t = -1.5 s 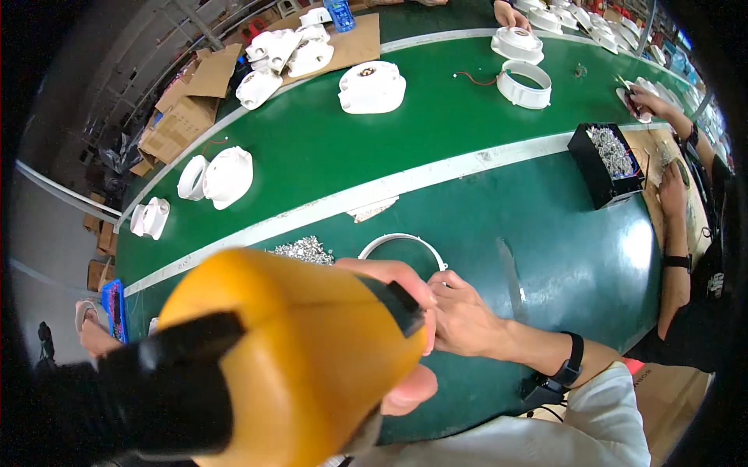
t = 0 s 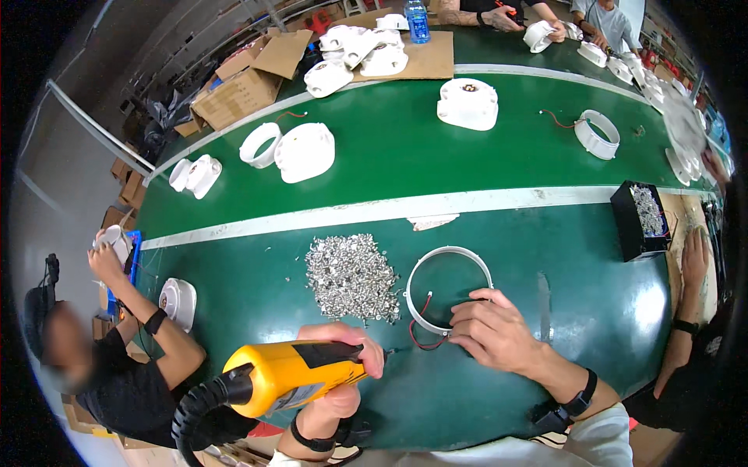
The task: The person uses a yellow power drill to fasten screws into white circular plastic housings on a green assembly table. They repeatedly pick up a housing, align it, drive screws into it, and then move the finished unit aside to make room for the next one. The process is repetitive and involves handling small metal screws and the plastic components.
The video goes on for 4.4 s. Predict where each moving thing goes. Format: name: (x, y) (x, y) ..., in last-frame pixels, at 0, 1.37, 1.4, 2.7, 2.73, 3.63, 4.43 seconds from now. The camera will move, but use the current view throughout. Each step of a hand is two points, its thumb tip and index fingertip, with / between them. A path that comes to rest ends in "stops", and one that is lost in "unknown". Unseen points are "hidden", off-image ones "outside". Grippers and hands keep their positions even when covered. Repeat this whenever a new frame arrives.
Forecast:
yellow power drill: (298, 371) (288, 356) (287, 354) (359, 354) (360, 353) hidden (284, 375)
white plastic ring housing with wire: (449, 290) (459, 143) (458, 131) (480, 120) stops
left hand: (337, 400)/(346, 331) (324, 388)/(337, 320) (324, 386)/(336, 319) (301, 397)/(316, 324) (302, 398)/(316, 324) (290, 390)/(311, 325) (318, 394)/(329, 335)
right hand: (457, 340)/(461, 331) (467, 158)/(469, 151) (461, 151)/(464, 137) (416, 282)/(420, 244) (416, 283)/(420, 245) (410, 279)/(414, 246) (412, 225)/(416, 203)

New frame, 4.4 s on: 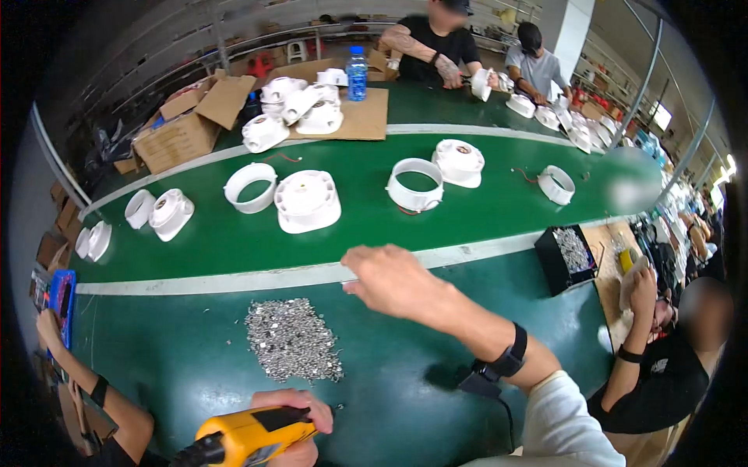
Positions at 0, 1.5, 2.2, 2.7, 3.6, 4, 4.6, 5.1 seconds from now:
yellow power drill: (255, 435) hidden (261, 445) (339, 414) (339, 426) (365, 400) (375, 386) (346, 386)
white plastic ring housing with wire: (251, 188) (359, 278) (424, 351) (390, 352) stops
left hand: (293, 450)/(289, 395) (262, 439)/(269, 372) outside/(289, 389) (339, 465)/(340, 350) (304, 432)/(329, 399) (371, 456)/(354, 349) (393, 447)/(371, 351) (349, 442)/(332, 328)
right hand: (353, 287)/(355, 266) (389, 241)/(391, 259) (417, 395)/(418, 378) (379, 398)/(387, 390) (374, 405)/(371, 389) (374, 401)/(373, 383) (373, 398)/(382, 389) (372, 397)/(379, 387)

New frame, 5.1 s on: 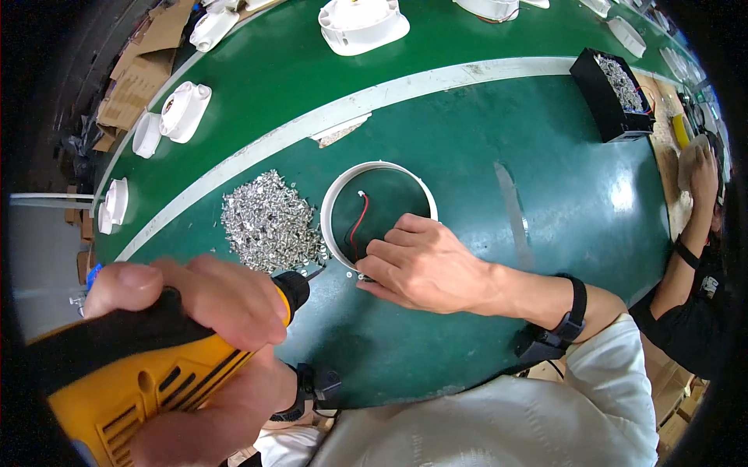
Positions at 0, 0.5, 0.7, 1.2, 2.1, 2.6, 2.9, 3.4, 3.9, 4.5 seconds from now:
yellow power drill: (146, 368) (179, 390) (180, 396) (193, 396) (144, 402) (187, 388) (223, 390) (235, 383) (238, 367) hidden
white plastic ring housing with wire: (379, 217) (379, 218) (380, 217) (382, 217) (379, 218) (379, 214) (398, 185) (423, 134) (328, 12) outside
left hand: outside/(135, 251) outside/(182, 265) outside/(185, 269) outside/(216, 279) outside/(125, 269) (225, 423)/(239, 296) (262, 415)/(263, 316) (275, 405)/(268, 315) (268, 394)/(260, 309) (261, 412)/(250, 320)
right hand: (370, 284)/(377, 270) (375, 288)/(385, 273) (375, 288)/(385, 273) (376, 287)/(387, 272) (373, 283)/(385, 270) (375, 279)/(389, 267) (383, 250)/(403, 242) (397, 160)/(423, 162) (367, 55)/(349, 35) unknown

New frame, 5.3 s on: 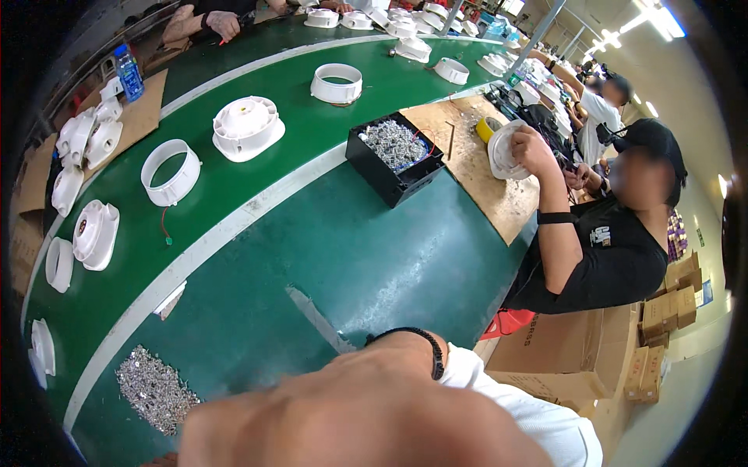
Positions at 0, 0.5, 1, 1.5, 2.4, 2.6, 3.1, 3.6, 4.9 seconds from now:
white plastic ring housing with wire: (60, 264) (60, 264) (60, 264) (60, 264) (60, 264) (60, 264) (60, 264) (73, 250) (218, 421)

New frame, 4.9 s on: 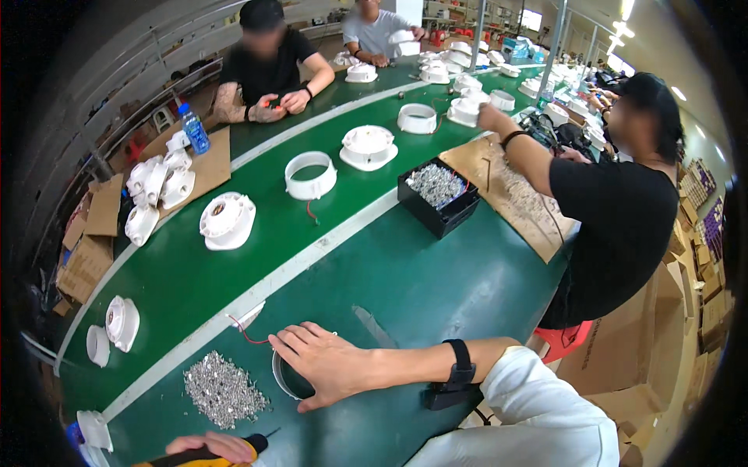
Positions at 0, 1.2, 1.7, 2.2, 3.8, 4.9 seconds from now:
yellow power drill: (205, 456) (170, 372) (171, 372) (167, 368) (164, 369) (145, 385)
white plastic ring housing with wire: (306, 368) (300, 388) (299, 389) (298, 388) (299, 393) (305, 393)
left hand: outside/(191, 434) (155, 397)/(182, 327) (154, 391)/(178, 324) (148, 388)/(177, 329) (153, 393)/(185, 324) (155, 393)/(165, 330)
right hand: (303, 401)/(276, 336) (307, 426)/(284, 365) (309, 427)/(283, 368) (308, 426)/(284, 369) (310, 427)/(271, 358) (311, 428)/(272, 364)

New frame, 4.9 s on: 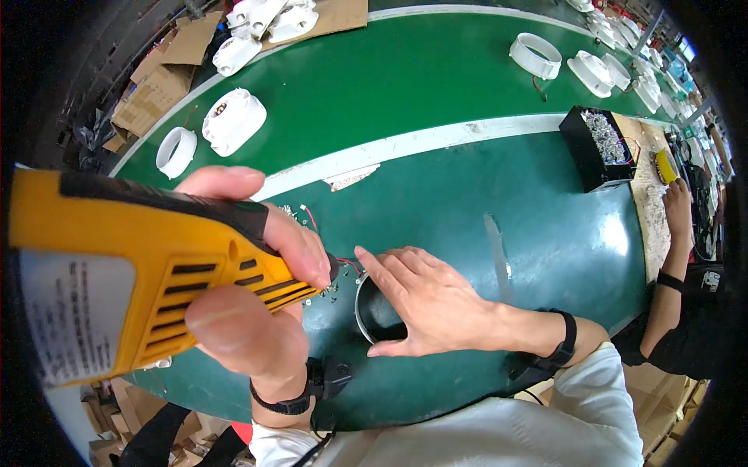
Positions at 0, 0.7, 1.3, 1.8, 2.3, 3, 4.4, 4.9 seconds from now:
yellow power drill: (152, 271) (170, 361) (241, 387) (239, 388) (236, 385) (241, 378) (265, 367) (244, 353)
white plastic ring housing with wire: (400, 304) (400, 307) (426, 234) (442, 163) (463, 145) (411, 80) (417, 71) (417, 71)
white plastic ring housing with wire: (176, 152) (176, 152) (176, 152) (176, 152) (176, 152) (176, 152) (176, 152) (202, 127)
left hand: (165, 313)/(237, 158) (204, 410)/(225, 258) (283, 408)/(270, 330) (279, 407)/(269, 334) (279, 405)/(268, 332) (285, 397)/(272, 329) (293, 385)/(281, 324) (277, 378)/(270, 317)
right hand: (378, 345)/(369, 249) (378, 343)/(371, 262) (428, 293)/(411, 202) (443, 192)/(444, 183) (459, 173)/(456, 168) (432, 107)/(429, 82) (242, 162)/(223, 142) (239, 146)/(236, 140)

